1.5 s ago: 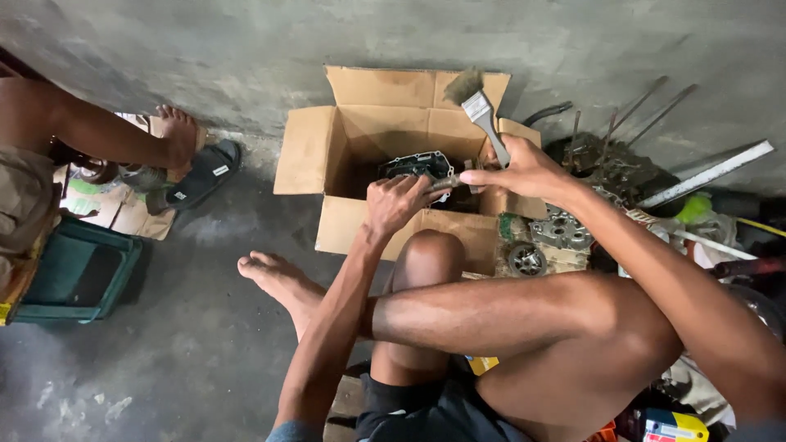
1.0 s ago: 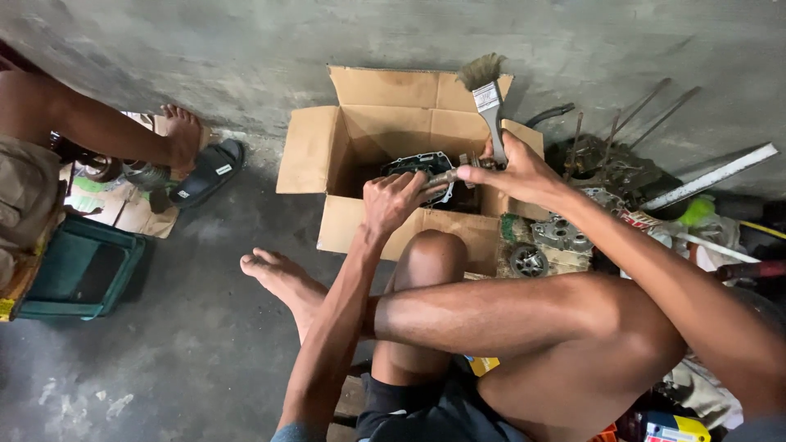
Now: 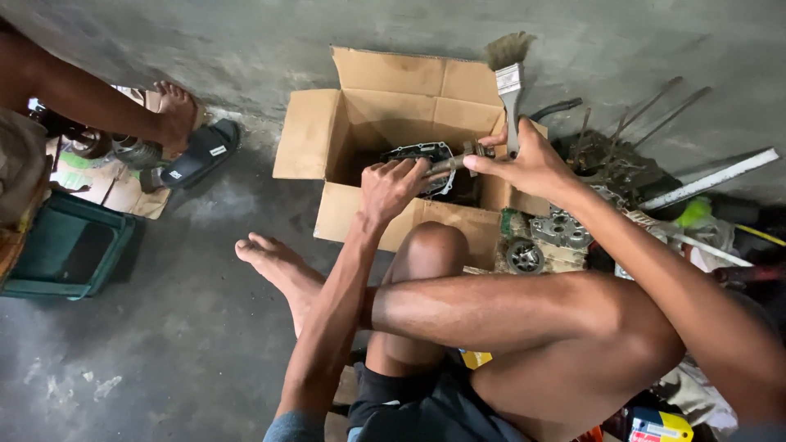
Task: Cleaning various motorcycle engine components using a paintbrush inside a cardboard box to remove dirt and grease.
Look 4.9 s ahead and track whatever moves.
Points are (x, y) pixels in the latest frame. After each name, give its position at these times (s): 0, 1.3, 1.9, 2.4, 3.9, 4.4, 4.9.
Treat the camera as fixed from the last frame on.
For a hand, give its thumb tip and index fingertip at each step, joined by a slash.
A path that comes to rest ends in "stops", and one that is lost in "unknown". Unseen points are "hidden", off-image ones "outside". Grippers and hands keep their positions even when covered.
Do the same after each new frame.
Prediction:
paintbrush with grey handle: (510, 86) (500, 81) (502, 83) (512, 82) (500, 99) (498, 126) (472, 150)
metal gear shaft: (447, 165) (442, 163) (448, 165) (439, 151) (455, 167) (405, 138) (417, 162)
left hand: (435, 172)/(422, 168) (433, 171)/(418, 164) (440, 172)/(424, 164) (429, 164)/(409, 162) (443, 176)/(432, 170) (405, 153)/(383, 161) (419, 170)/(401, 174)
right hand: (478, 160)/(508, 142) (469, 153)/(498, 137) (471, 158)/(501, 143) (485, 140)/(512, 138) (477, 156)/(507, 147) (512, 139)/(527, 159) (496, 153)/(498, 171)

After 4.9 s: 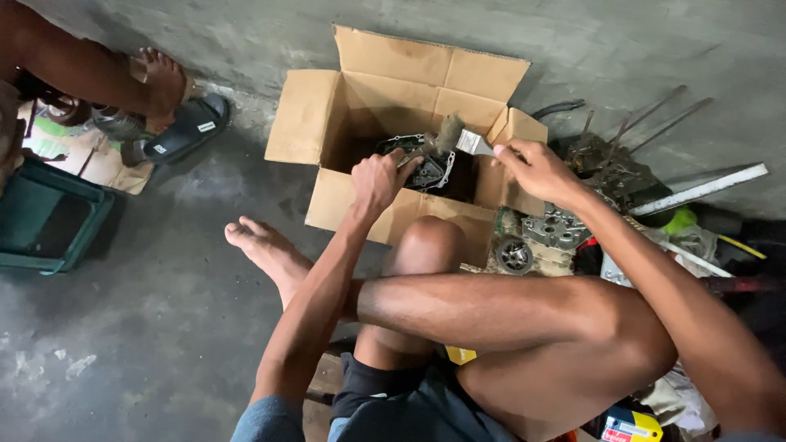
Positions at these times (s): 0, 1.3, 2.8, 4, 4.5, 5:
paintbrush with grey handle: (474, 145) (474, 146) (494, 160) (494, 149) (493, 157) (494, 157)
metal gear shaft: (415, 153) (417, 140) (428, 163) (434, 166) (434, 163) (427, 160)
left hand: (417, 162)/(399, 165) (417, 149)/(398, 155) (424, 173)/(410, 165) (430, 177)/(415, 167) (429, 173)/(412, 166) (422, 170)/(404, 165)
right hand: (498, 150)/(497, 168) (494, 157)/(506, 185) (507, 171)/(524, 188) (514, 155)/(527, 183) (510, 162)/(524, 187) (511, 164)/(526, 185)

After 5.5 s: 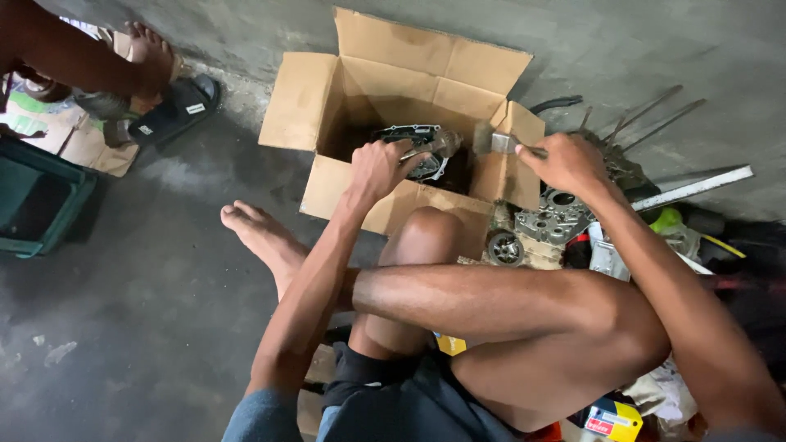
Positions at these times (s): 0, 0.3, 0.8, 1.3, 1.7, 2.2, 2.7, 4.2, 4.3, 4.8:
paintbrush with grey handle: (506, 145) (483, 143) (501, 136) (500, 141) (501, 142) (503, 137) (514, 121) (505, 136) (507, 139) (499, 138)
metal gear shaft: (429, 147) (424, 148) (441, 143) (441, 135) (438, 134) (439, 138) (435, 140) (432, 148) (432, 150) (434, 158)
left hand: (426, 157)/(407, 156) (426, 156)/(408, 157) (437, 154)/(420, 172) (434, 146)/(415, 171) (432, 147)/(415, 171) (434, 148)/(414, 169) (431, 150)/(408, 167) (426, 158)/(405, 160) stops
right hand: (516, 150)/(537, 176) (502, 152)/(518, 179) (521, 148)/(530, 171) (514, 152)/(528, 177) (518, 155)/(531, 177) (522, 141)/(532, 173) (531, 126)/(544, 156) (523, 142)/(531, 171) (528, 145)/(535, 169) (518, 150)/(532, 172)

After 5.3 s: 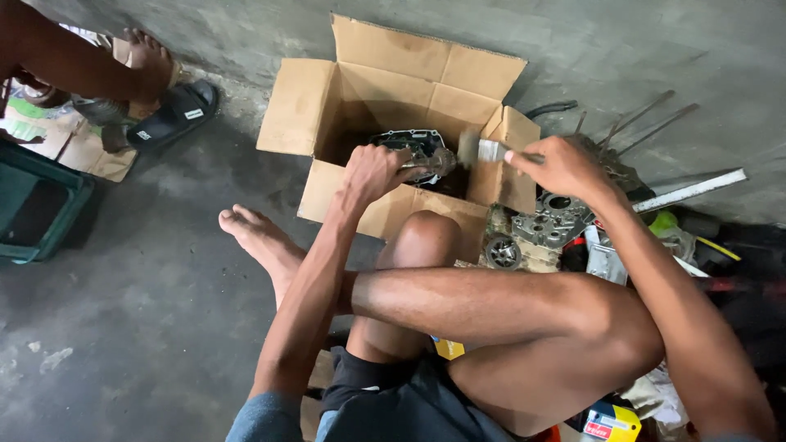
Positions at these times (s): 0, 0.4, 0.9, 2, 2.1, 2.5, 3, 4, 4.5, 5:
paintbrush with grey handle: (494, 151) (488, 158) (486, 162) (482, 167) (487, 145) (495, 128) (493, 156) (501, 141) (503, 135) (501, 134)
metal gear shaft: (427, 162) (423, 159) (421, 158) (420, 144) (420, 144) (429, 153) (427, 149) (432, 139) stops
left hand: (420, 172)/(403, 163) (419, 169)/(399, 162) (417, 167)/(398, 163) (417, 155)/(397, 161) (417, 154)/(395, 162) (423, 162)/(401, 170) (423, 157)/(399, 170) (425, 151)/(405, 169) (421, 139)/(407, 171) (424, 145)/(403, 172)
right hand: (508, 159)/(524, 180) (502, 162)/(518, 175) (497, 166)/(520, 183) (498, 171)/(532, 195) (498, 157)/(519, 167) (509, 145)/(524, 155) (505, 167)/(525, 172) (516, 146)/(529, 166) (526, 135)/(553, 171) (517, 140)/(532, 173)

